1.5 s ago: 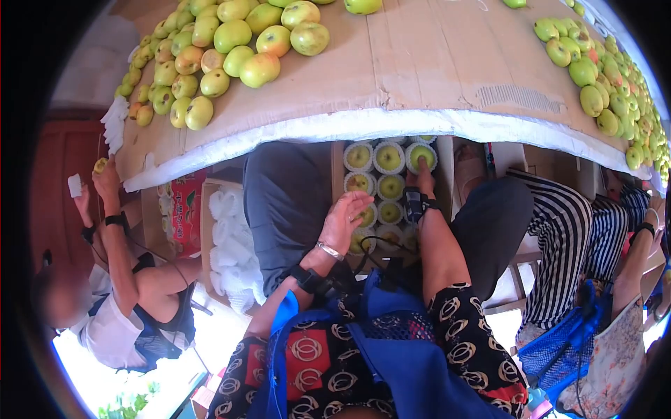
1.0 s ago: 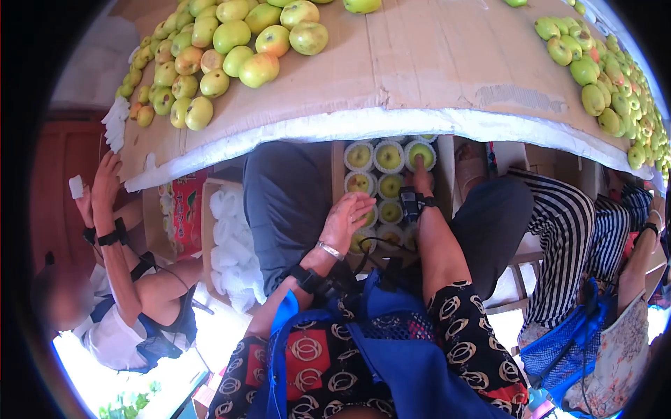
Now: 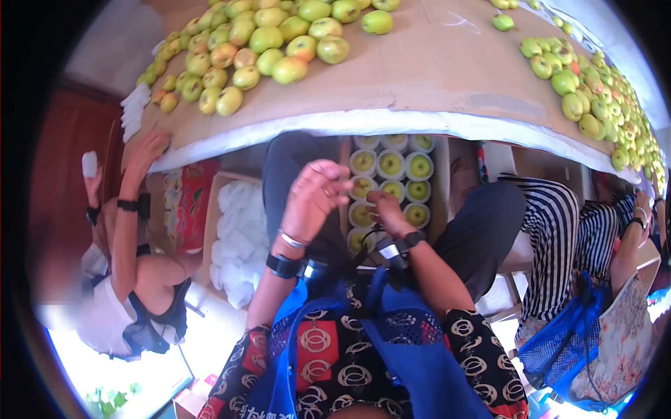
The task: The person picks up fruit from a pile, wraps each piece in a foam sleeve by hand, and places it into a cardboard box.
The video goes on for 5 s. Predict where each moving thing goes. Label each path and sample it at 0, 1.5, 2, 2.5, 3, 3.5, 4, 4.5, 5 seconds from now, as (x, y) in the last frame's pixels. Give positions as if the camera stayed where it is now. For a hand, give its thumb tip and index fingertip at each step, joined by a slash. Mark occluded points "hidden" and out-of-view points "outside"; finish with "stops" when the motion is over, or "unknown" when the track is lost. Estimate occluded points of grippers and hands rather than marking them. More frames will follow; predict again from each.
white foam net sleeve: hidden hidden (246, 225) (343, 221) (352, 232) (355, 229) (353, 218) (346, 206) (360, 202)
left hand: (314, 173)/(331, 165) (247, 250)/(234, 236) (229, 232)/(220, 222) (327, 214)/(323, 199) (340, 222)/(347, 211) (350, 223)/(346, 201) (338, 220)/(335, 190) (331, 214)/(322, 180) (354, 225)/(349, 188)
right hand: (373, 193)/(371, 194) (456, 169)/(446, 162) (414, 183)/(403, 174) (364, 225)/(360, 195) (365, 217)/(358, 217) (371, 216)/(368, 205) (369, 211)/(354, 195) (363, 223)/(352, 205) (373, 211)/(364, 185)

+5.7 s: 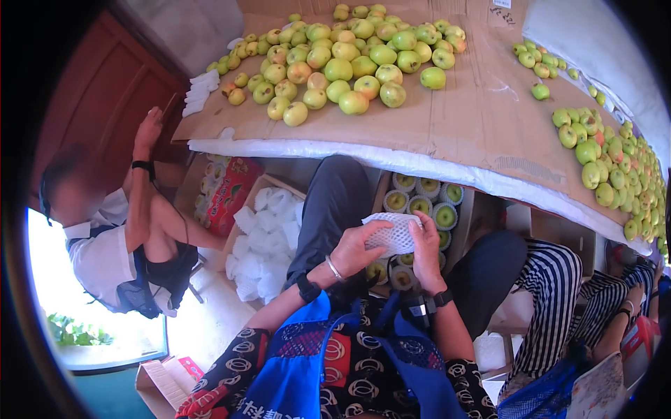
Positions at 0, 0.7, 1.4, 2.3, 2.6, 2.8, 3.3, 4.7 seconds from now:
white foam net sleeve: (392, 234) (417, 204) (365, 192) (359, 189) (384, 202) (387, 212) (380, 232) (398, 213)
green apple: (432, 78) (432, 78) (432, 78) (429, 95) (446, 154) (456, 199) (425, 227) (408, 223)
left hand: (385, 250)/(391, 226) (364, 218)/(348, 177) (370, 197)/(376, 193) (362, 194)/(373, 185) (384, 209)/(384, 191) (387, 205)/(393, 200) (391, 227)/(391, 232) (390, 216)/(391, 214)
right hand: (413, 223)/(411, 216) (446, 183)/(448, 177) (385, 141)/(395, 129) (422, 106)/(436, 85) (440, 170)/(459, 144) (470, 207)/(457, 190) (446, 228)/(417, 212) (402, 234)/(418, 212)

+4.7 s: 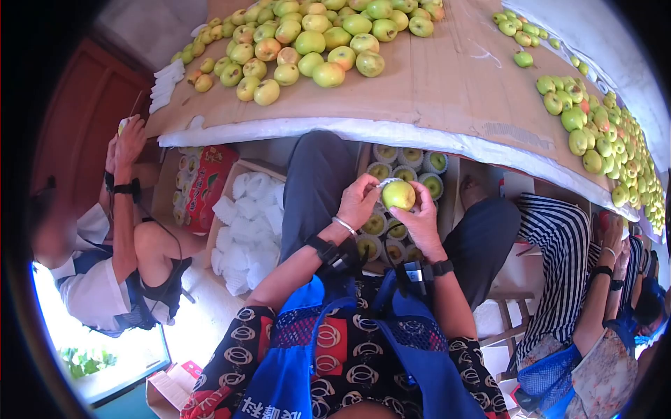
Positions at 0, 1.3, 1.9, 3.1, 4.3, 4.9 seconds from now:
white foam net sleeve: (386, 186) (390, 171) (392, 175) (399, 176) (391, 205) (389, 211)
green apple: (398, 196) (390, 190) (384, 186) (397, 190) (387, 202) (386, 207)
left hand: (377, 190)/(379, 188) (388, 196)/(381, 174) (383, 196)/(375, 174) (379, 192)/(382, 186) (378, 177)/(388, 170) (377, 179)/(390, 180)
right hand: (393, 209)/(407, 184) (408, 199)/(413, 187) (393, 208)/(396, 204) (394, 203)/(406, 185) (396, 205)/(392, 195) (393, 207)/(388, 196)

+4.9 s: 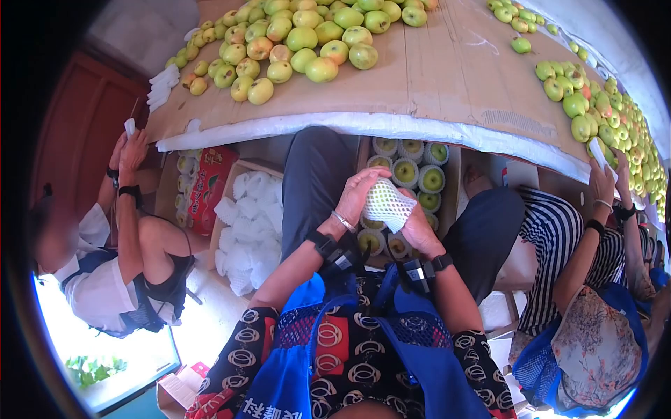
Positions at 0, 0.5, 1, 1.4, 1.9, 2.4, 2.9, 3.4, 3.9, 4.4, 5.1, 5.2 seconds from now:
white foam net sleeve: (388, 205) (363, 187) (376, 191) (371, 188) (381, 201) (378, 200) (376, 199) (375, 201) (376, 200) (365, 190) (374, 196) (373, 199)
green apple: (385, 201) (366, 186) (378, 190) (373, 187) (379, 201) (376, 200) (374, 199) (373, 201) (375, 200) (367, 189) (374, 195) (374, 197)
left hand: (374, 173)/(388, 174) (346, 165)/(372, 162) (356, 170)/(375, 170) (350, 167)/(373, 166) (360, 173)/(377, 176) (356, 171)/(375, 172) (356, 172)/(375, 172) (362, 178)/(374, 173) (362, 176)/(378, 176) (345, 169)/(367, 164) (356, 172)/(382, 173) (356, 173)/(379, 173)
right hand: (391, 201)/(386, 190) (405, 204)/(413, 170) (363, 212)/(383, 168) (366, 218)/(381, 173) (392, 211)/(400, 187) (374, 211)/(396, 183) (373, 210)/(391, 176) (383, 212)/(394, 184) (389, 203)/(395, 181) (363, 236)/(392, 174) (364, 212)/(379, 172) (364, 215)/(378, 175)

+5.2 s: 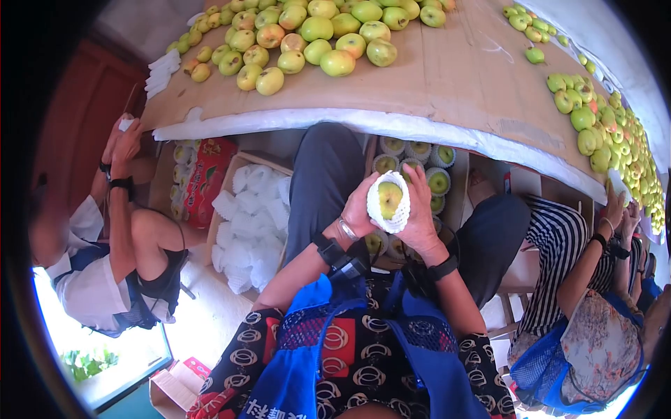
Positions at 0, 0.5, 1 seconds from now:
right hand: (378, 218)/(395, 178) (406, 206)/(411, 188) (396, 211)/(409, 191)

